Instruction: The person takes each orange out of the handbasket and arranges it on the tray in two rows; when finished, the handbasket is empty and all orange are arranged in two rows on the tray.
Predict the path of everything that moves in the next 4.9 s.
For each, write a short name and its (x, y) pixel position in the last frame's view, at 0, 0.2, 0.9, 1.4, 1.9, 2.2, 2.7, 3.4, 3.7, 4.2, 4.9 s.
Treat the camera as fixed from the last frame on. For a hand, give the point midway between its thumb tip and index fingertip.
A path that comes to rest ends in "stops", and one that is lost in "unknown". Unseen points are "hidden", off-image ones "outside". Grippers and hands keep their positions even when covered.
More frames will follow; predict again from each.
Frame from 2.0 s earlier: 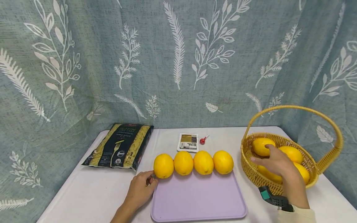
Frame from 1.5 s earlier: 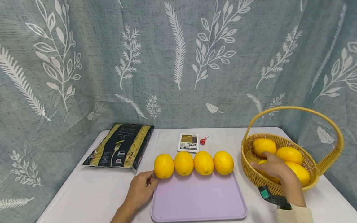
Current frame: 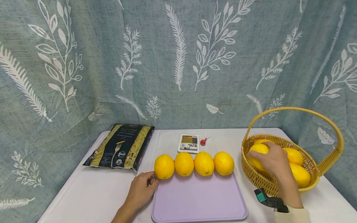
orange: (259, 157) (255, 154) (230, 158) (213, 164) (194, 175) (185, 182) (172, 194) (162, 201) (161, 204) (162, 201) (164, 191)
right hand: (247, 146) (242, 144) (218, 147) (201, 152) (181, 164) (173, 170) (160, 183) (153, 188) (152, 191) (153, 187) (159, 177)

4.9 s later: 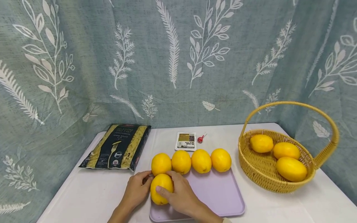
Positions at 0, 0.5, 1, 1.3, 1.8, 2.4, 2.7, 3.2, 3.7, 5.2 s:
orange: (291, 169) (291, 169) (291, 169) (291, 169) (291, 169) (291, 169) (291, 169) (291, 169) (291, 169) (280, 169)
right hand: (155, 177) (156, 176) (161, 169) (169, 164) (189, 152) (221, 137) (231, 136) (247, 137) (263, 138) (263, 158)

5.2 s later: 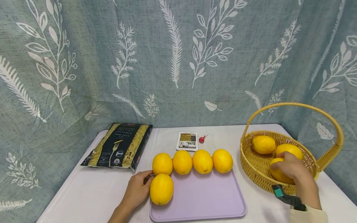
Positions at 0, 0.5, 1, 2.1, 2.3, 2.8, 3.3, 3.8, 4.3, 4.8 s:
orange: (283, 171) (277, 170) (273, 163) (253, 154) (247, 154) (232, 155) (219, 159) (204, 167) (195, 173) (187, 182)
right hand: (265, 160) (262, 159) (259, 152) (238, 145) (232, 145) (218, 147) (206, 152) (191, 159) (183, 163) (176, 171)

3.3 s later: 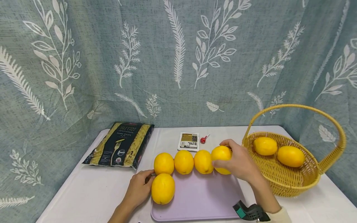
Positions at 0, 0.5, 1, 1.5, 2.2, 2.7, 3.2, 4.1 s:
orange: (222, 160) (206, 167) (198, 173) (189, 182) (186, 186) stops
right hand: (208, 152) (193, 159) (185, 163) (178, 171) (175, 173) (179, 173) (178, 177) (181, 176)

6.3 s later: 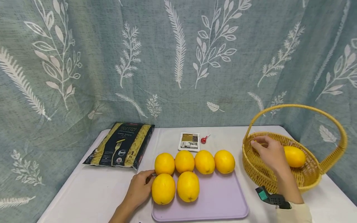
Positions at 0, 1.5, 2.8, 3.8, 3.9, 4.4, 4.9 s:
orange: hidden (260, 148) (258, 150) (251, 149) (250, 150) (236, 157) (228, 162)
right hand: (243, 138) (256, 145) (249, 145) (245, 143) (242, 143) (229, 150) (218, 154)

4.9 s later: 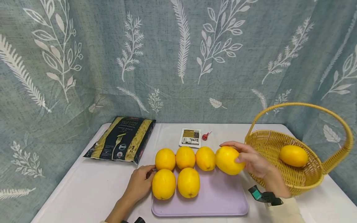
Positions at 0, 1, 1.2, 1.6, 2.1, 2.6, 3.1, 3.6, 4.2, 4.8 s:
orange: (230, 160) (215, 178) (214, 179) (214, 183) (211, 182) stops
right hand: (219, 152) (202, 169) (201, 169) (201, 175) (200, 176) (201, 175) (203, 170) (215, 157) (241, 139) (275, 136)

